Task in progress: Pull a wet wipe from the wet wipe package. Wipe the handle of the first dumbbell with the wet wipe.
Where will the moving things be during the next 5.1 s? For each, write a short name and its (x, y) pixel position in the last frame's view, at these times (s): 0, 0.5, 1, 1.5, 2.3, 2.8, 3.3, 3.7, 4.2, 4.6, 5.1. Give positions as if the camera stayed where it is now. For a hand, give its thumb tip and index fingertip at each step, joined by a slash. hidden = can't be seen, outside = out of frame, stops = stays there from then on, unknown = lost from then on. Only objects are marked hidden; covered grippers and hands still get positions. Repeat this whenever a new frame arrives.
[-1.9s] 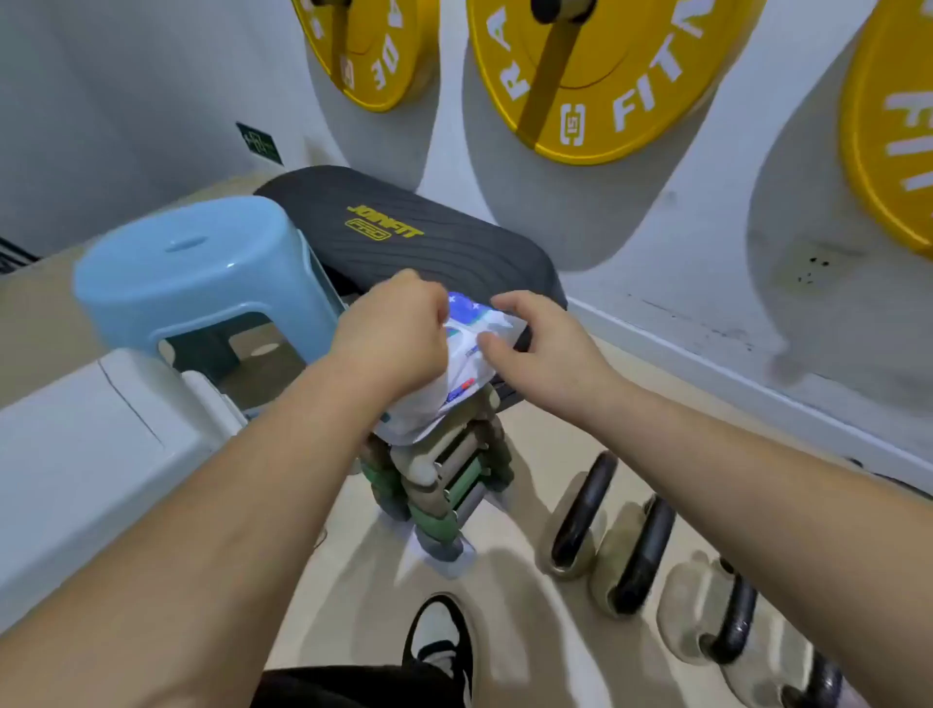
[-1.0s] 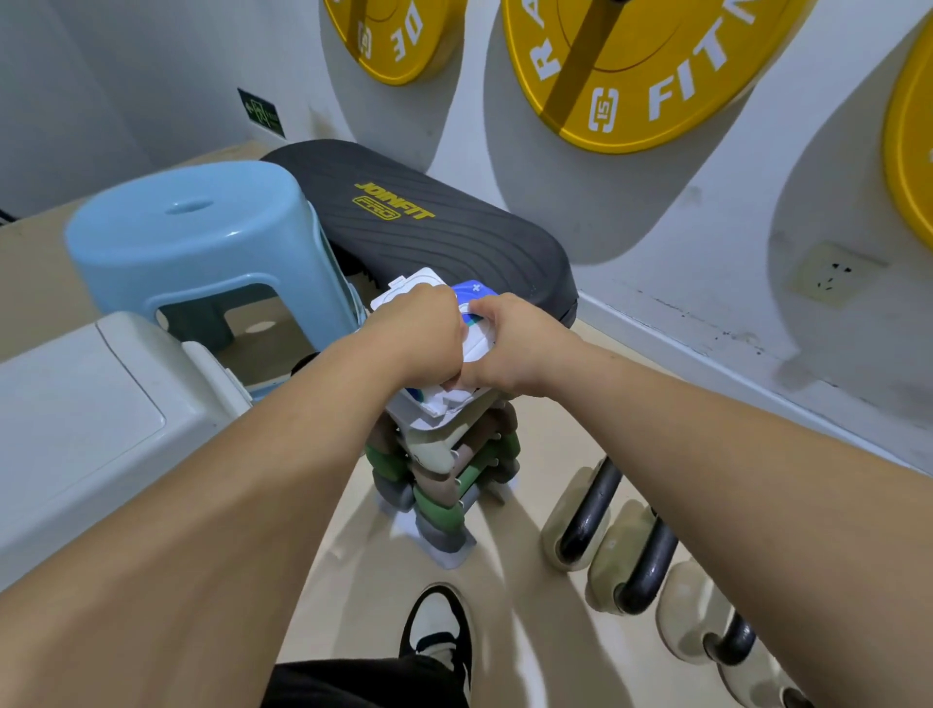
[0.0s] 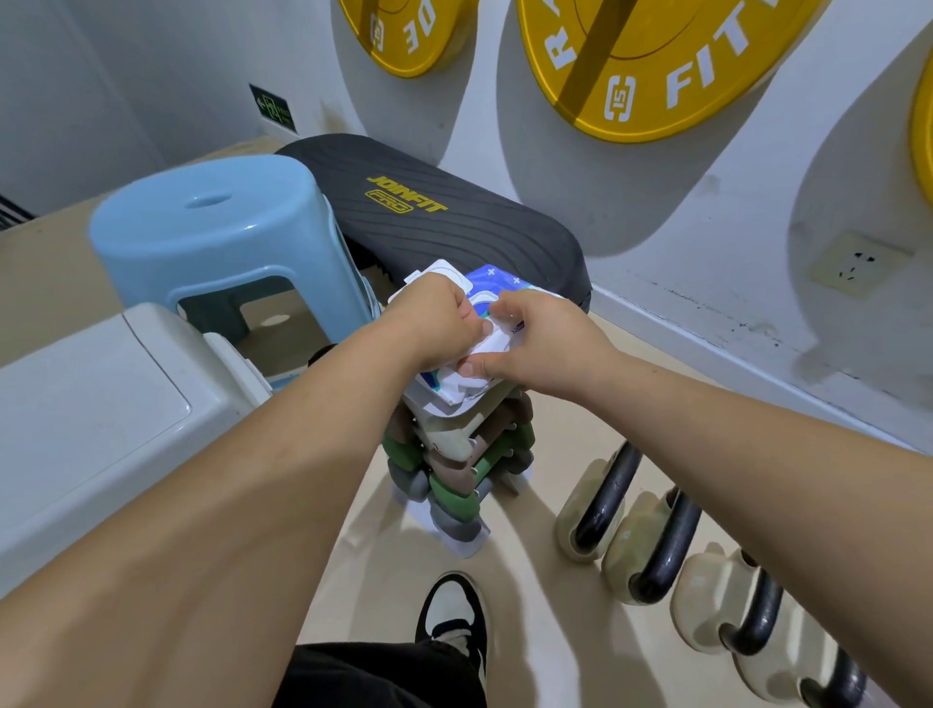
white wet wipe: (487, 334) (492, 328) (468, 307) (476, 333) (468, 291) (508, 242) (846, 387) outside outside outside (757, 445)
left hand: (480, 324)/(462, 336) (474, 309)/(457, 319) (445, 265)/(447, 298) (490, 306)/(469, 302) (466, 236)/(456, 259) (543, 175)/(541, 199) (910, 361)/(842, 375) outside outside outside (786, 379)/(780, 385)
right hand: (458, 366)/(496, 327) (459, 362)/(482, 321) (448, 369)/(473, 315) (492, 304)/(481, 316) (482, 319)/(476, 305) (542, 298)/(531, 261) (910, 370)/(864, 377) outside outside/(931, 467) outside (801, 456)/(814, 489)

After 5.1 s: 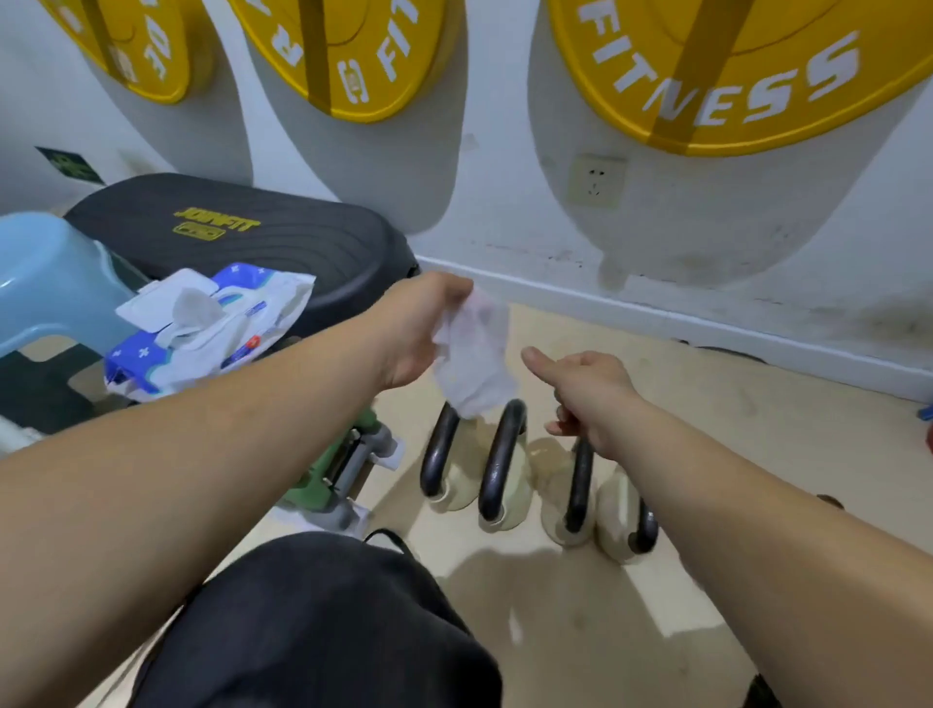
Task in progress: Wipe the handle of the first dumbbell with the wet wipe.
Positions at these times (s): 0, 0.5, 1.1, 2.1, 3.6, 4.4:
white wet wipe: (474, 350) (405, 383) (465, 420) (461, 405) (460, 401) (455, 458)
left hand: (472, 288)/(477, 295) (399, 361)/(405, 369) (463, 442)/(450, 404) (459, 435)/(445, 396) (465, 414)/(433, 376) (465, 433)/(447, 430)
right hand: (522, 349)/(546, 372) (466, 376)/(472, 381) (461, 390)/(460, 387) (457, 384)/(472, 400) (466, 385)/(472, 395) (450, 396)/(444, 381)

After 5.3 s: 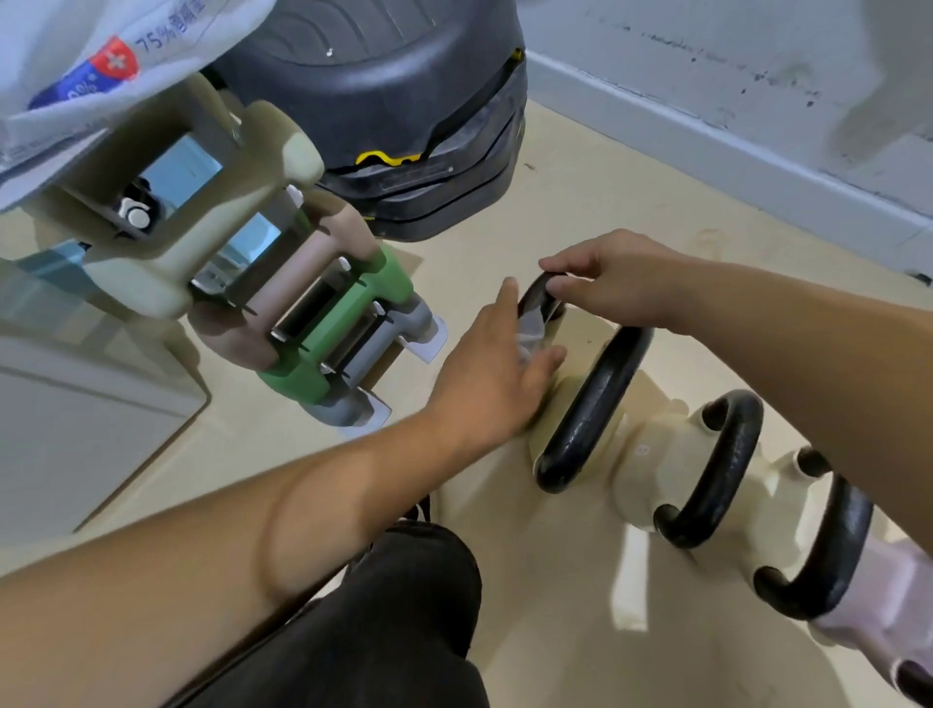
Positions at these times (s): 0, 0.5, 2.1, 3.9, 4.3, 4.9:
white wet wipe: (531, 334) hidden hidden (516, 293) (521, 315) (511, 336)
left hand: (550, 349)/(506, 288) (550, 299)/(537, 251) (587, 289)/(579, 287) (486, 307)/(503, 312) (473, 323)/(491, 330) (460, 304)/(481, 320)
right hand: (546, 285)/(539, 264) (578, 281)/(567, 282) (623, 287)/(600, 279) (541, 281)/(524, 278) (500, 307)/(504, 330) (456, 392)/(538, 336)

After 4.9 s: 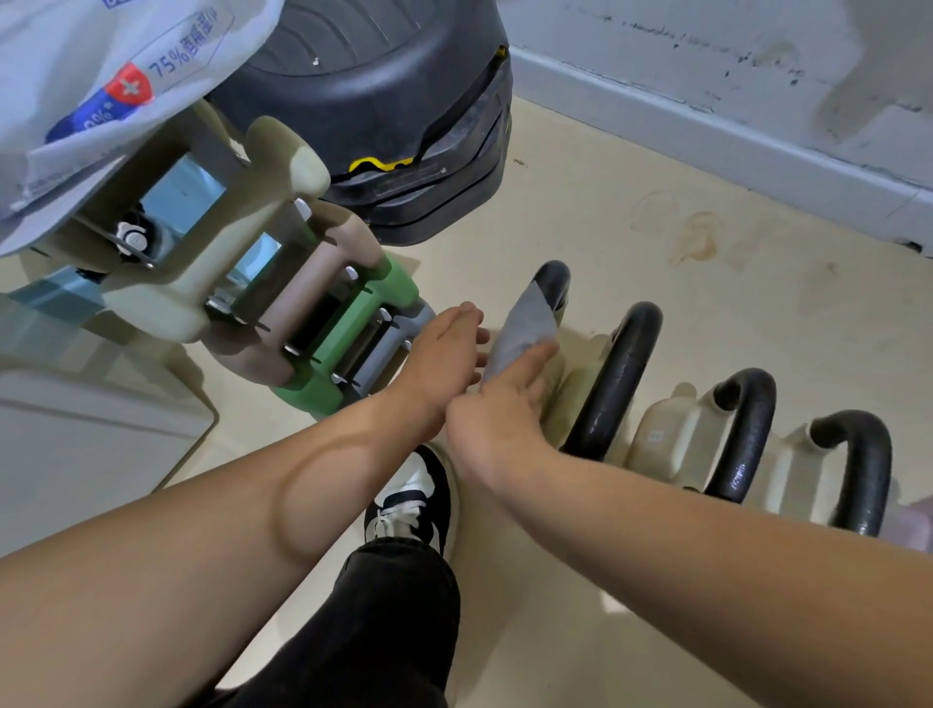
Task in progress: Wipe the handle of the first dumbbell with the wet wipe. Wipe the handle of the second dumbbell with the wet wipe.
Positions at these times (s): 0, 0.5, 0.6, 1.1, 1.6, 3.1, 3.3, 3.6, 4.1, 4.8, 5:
white wet wipe: (522, 333) (523, 310) (503, 358) (505, 394) (500, 363) (515, 368) (521, 348) (531, 314) (555, 367) (581, 279) (658, 313)
left hand: (469, 305)/(490, 319) (473, 298)/(493, 318) (467, 297)/(488, 321) (450, 298)/(472, 318) (472, 311)/(495, 329) (536, 329)/(519, 364) (539, 331)/(523, 339) (507, 279)/(521, 319) (526, 223)/(546, 285) (584, 234)/(591, 262) (658, 350)/(636, 370)
right hand: (471, 393)/(548, 331) (533, 288)/(534, 299) (503, 306)/(512, 321) (500, 320)/(532, 343) (496, 309)/(519, 272) (579, 372)/(572, 391) unknown

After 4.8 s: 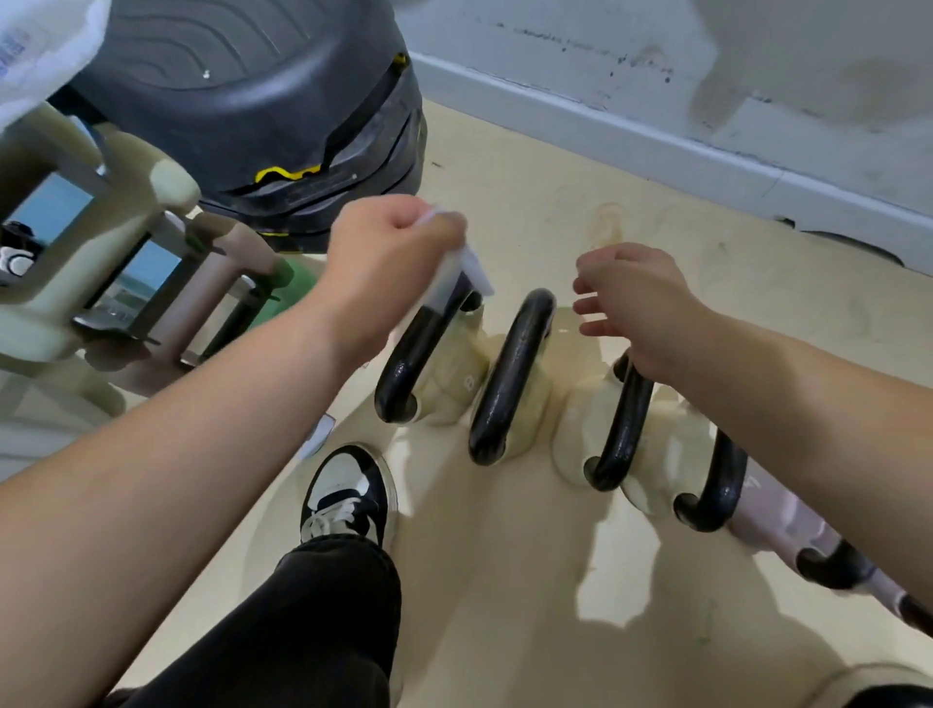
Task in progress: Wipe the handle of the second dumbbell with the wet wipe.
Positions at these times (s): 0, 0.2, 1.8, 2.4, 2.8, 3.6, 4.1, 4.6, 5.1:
white wet wipe: (456, 270) (534, 297) (525, 323) (543, 277) (529, 328) (498, 439) (532, 358) (488, 446) (500, 418)
left hand: (454, 228)/(461, 254) (538, 331)/(521, 350) (536, 357)/(524, 320) (527, 337)/(537, 271) (535, 330)/(551, 310) (521, 452)/(506, 445) (549, 343)/(530, 372) (512, 463)/(509, 436) (520, 409)/(526, 448)
right hand: (590, 274)/(573, 273) (559, 293)/(547, 312) (555, 281)/(553, 303) (572, 276)/(553, 298) (594, 278)/(590, 305) (516, 288)/(519, 305) (522, 287)/(531, 319) (519, 284)/(535, 320) (520, 286)/(541, 330)

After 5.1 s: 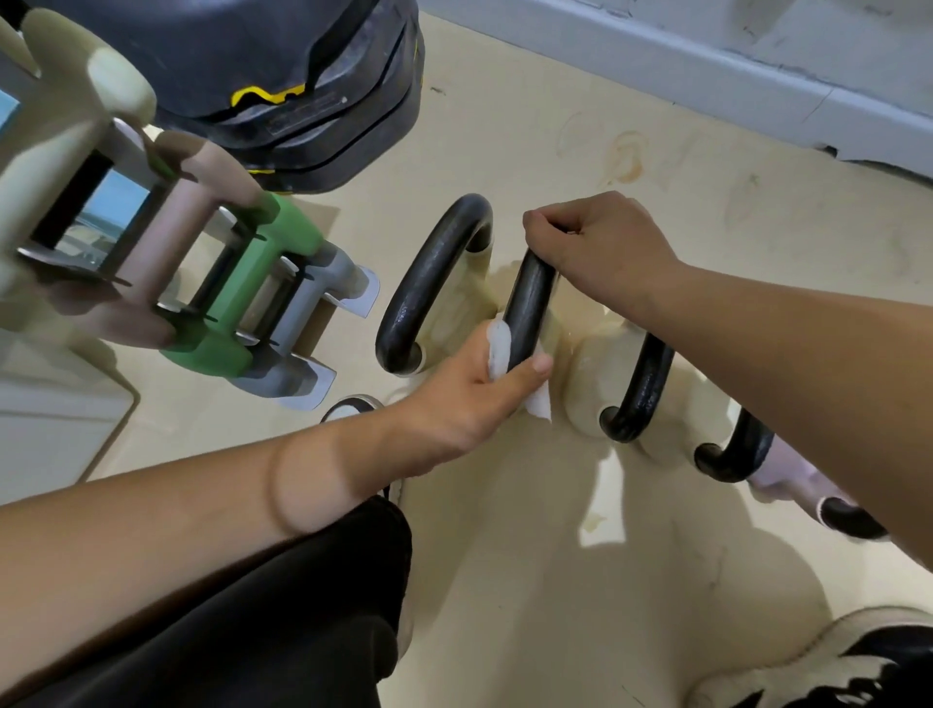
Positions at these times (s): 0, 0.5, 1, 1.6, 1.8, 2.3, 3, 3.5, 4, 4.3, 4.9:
white wet wipe: (513, 365) (541, 419) (537, 394) (557, 263) (528, 300) (493, 338) (542, 250) (526, 280) (508, 249) (519, 321) (654, 423)
left hand: (536, 356)/(541, 397) (532, 388)/(513, 391) (531, 385)/(547, 351) (572, 356)/(561, 245) (506, 334)/(494, 246) (482, 343)/(502, 306) (473, 361)/(482, 289) (473, 364)/(497, 326) (473, 362)/(485, 327) (441, 421)/(454, 422) (700, 412)/(681, 373)
right hand: (535, 217)/(559, 268) (534, 228)/(530, 223) (530, 229)/(527, 217) (572, 237)/(562, 260) (536, 261)/(524, 262) (523, 273)/(505, 309) (529, 233)/(536, 254) (486, 368)/(477, 329) (513, 252)/(504, 258) (487, 427)/(472, 383) (655, 328)/(642, 353)

